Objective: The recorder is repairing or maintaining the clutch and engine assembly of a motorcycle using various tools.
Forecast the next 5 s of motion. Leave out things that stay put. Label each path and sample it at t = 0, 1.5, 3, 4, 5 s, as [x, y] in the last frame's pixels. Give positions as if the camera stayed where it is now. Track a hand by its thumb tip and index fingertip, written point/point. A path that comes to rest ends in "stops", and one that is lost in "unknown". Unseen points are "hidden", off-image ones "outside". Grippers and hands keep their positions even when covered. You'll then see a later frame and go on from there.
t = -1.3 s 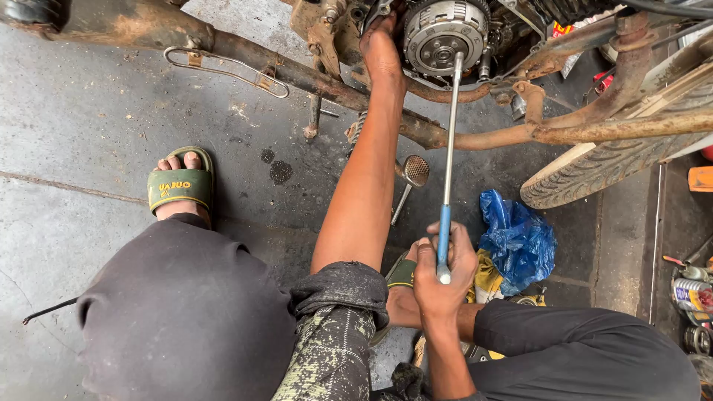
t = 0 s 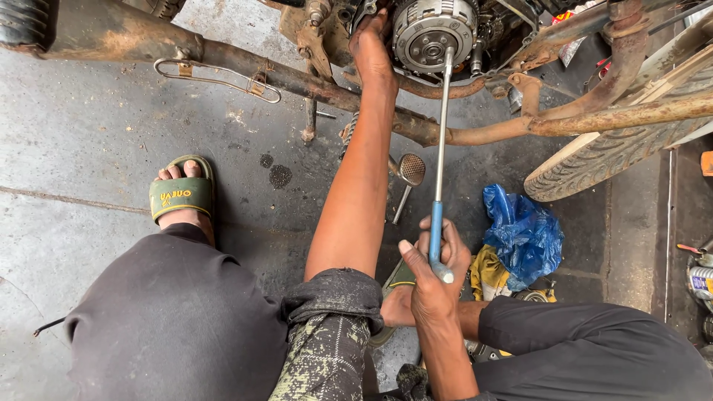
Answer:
right hand: [401, 246]/[419, 229] [407, 247]/[414, 236] [418, 244]/[429, 228] [422, 243]/[425, 238] [432, 239]/[431, 234]

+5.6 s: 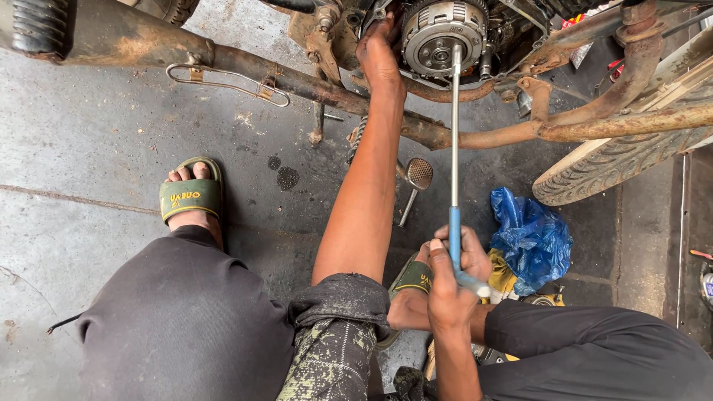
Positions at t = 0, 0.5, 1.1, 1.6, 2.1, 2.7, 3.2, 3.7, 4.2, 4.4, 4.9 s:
L-shaped socket wrench with blue handle: [456, 173] [455, 172] [449, 173] [450, 175] [443, 176] [438, 179] [438, 178] [434, 177] [433, 173] stops
right hand: [435, 242]/[435, 237] [440, 242]/[441, 231] [406, 254]/[429, 232] [416, 255]/[432, 230] [414, 251]/[424, 229] [413, 250]/[417, 234] [412, 249]/[418, 233] [408, 249]/[412, 236] [411, 246]/[413, 236] [413, 245]/[415, 233] [389, 252]/[408, 232]

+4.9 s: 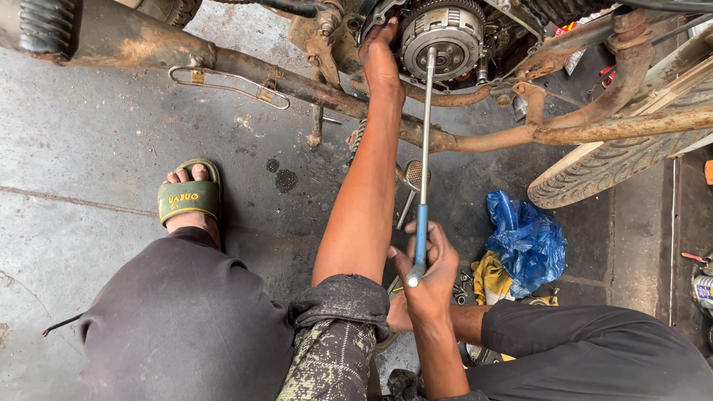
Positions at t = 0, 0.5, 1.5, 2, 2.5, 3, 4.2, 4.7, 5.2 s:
L-shaped socket wrench with blue handle: [426, 170] [431, 171] [411, 183] [413, 182] [417, 177] [417, 175] [427, 183] [419, 180] [433, 176]
round metal clutch assembly: [441, 45] [447, 44] [441, 42] [439, 43] [440, 41] [441, 38] [423, 46] [421, 42] [418, 42]
left hand: [390, 24]/[395, 14] [393, 21]/[401, 14] [383, 26]/[390, 14] [384, 26]/[390, 14] [385, 24]/[390, 11] [384, 23]/[390, 13] [371, 27]/[375, 15] stops
right hand: [386, 252]/[405, 232] [394, 256]/[412, 231] [387, 258]/[389, 244] [391, 254]/[392, 244] [402, 245]/[404, 232] [387, 260]/[402, 236] [422, 248]/[422, 241] [406, 252]/[414, 234] [433, 253]/[434, 233]

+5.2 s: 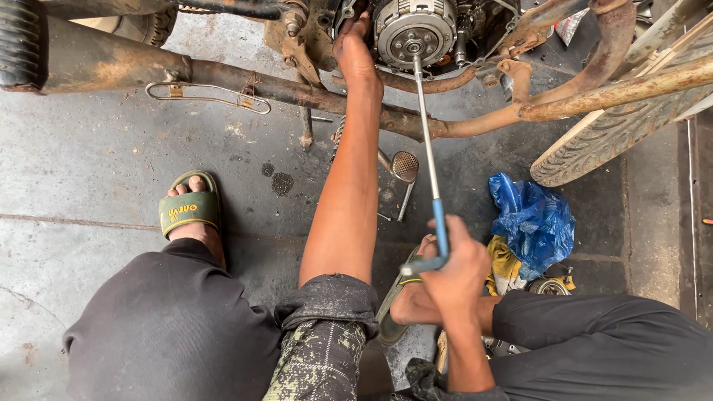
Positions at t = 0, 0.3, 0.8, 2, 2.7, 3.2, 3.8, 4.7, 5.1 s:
L-shaped socket wrench with blue handle: [431, 167] [413, 171] [403, 170] [423, 175] [419, 176] [417, 177] [423, 176] [405, 176] [412, 187]
left hand: [362, 20]/[364, 8] [362, 24]/[368, 13] [369, 12]/[372, 3] [368, 23]/[373, 16] [364, 25]/[368, 11] [366, 26]/[369, 9] [363, 28]/[368, 19] [364, 22]/[369, 14] [359, 18]/[365, 24]
right hand: [433, 245]/[434, 225] [387, 249]/[401, 236] [377, 254]/[388, 233] [405, 234]/[410, 241] [403, 236]/[411, 243] [411, 229]/[416, 227] [402, 237]/[411, 239] [415, 243]/[393, 237] [416, 247]/[393, 243]

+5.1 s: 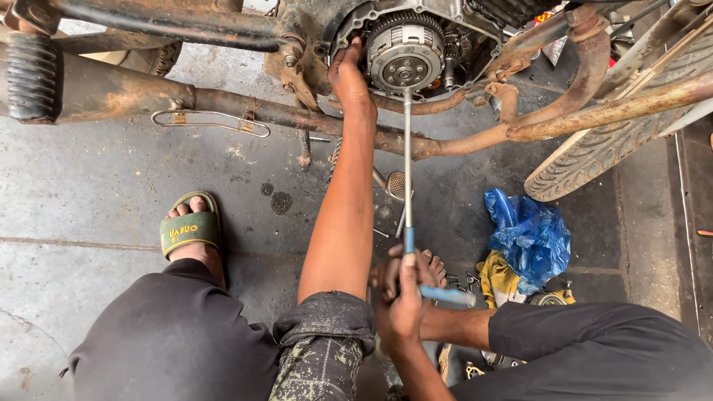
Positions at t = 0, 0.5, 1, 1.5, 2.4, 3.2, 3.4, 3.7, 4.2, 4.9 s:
L-shaped socket wrench with blue handle: [408, 198] [422, 195] [432, 185] [427, 186] [424, 186] [426, 185] [424, 186] [425, 185] [432, 186] [438, 180]
left hand: [355, 41]/[361, 47] [352, 54]/[360, 53] [356, 45]/[362, 48] [357, 37]/[363, 41] [354, 41]/[363, 37] [354, 40]/[360, 41] [355, 39]/[362, 43] [360, 55]/[360, 30] [368, 55]/[370, 36] [370, 51]/[372, 36]
right hand: [413, 256]/[391, 253] [416, 256]/[410, 254] [410, 253]/[423, 241] [399, 258]/[415, 248] [418, 246]/[410, 252] [418, 242]/[414, 252] [418, 243]/[414, 252] [418, 242]/[415, 251] [421, 242]/[417, 248] [430, 235]/[433, 236]

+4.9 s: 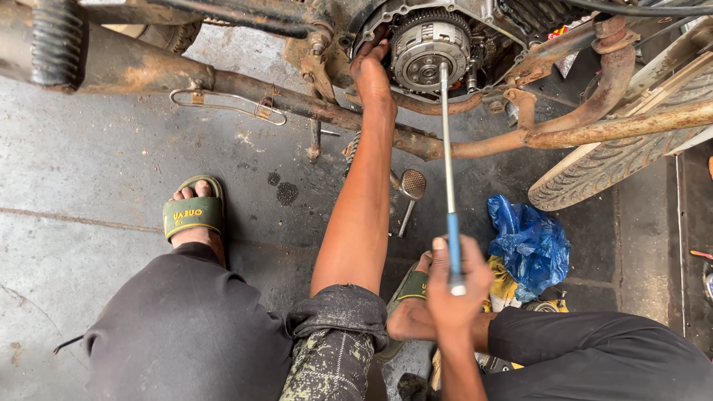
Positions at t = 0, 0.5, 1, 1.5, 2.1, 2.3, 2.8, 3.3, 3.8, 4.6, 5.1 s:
L-shaped socket wrench with blue handle: [449, 183] [435, 183] [428, 183] [436, 183] [423, 182] [424, 179] [430, 180] [431, 181] [424, 183] [420, 191] [425, 193]
left hand: [382, 45]/[384, 29] [370, 42]/[373, 29] [367, 39]/[377, 34] [376, 34]/[370, 32] [374, 38]/[374, 30] [378, 40]/[375, 35] [369, 41]/[369, 34] [369, 33]/[368, 30] [369, 38]/[374, 38] stops
right hand: [438, 239]/[441, 239] [411, 257]/[422, 243] [412, 244]/[405, 240] [417, 245]/[415, 253] [405, 235]/[413, 235] [403, 234]/[408, 234] [399, 257]/[417, 249] [401, 258]/[413, 245] [411, 245]/[415, 231] [413, 246]/[424, 229] [416, 249]/[427, 232]

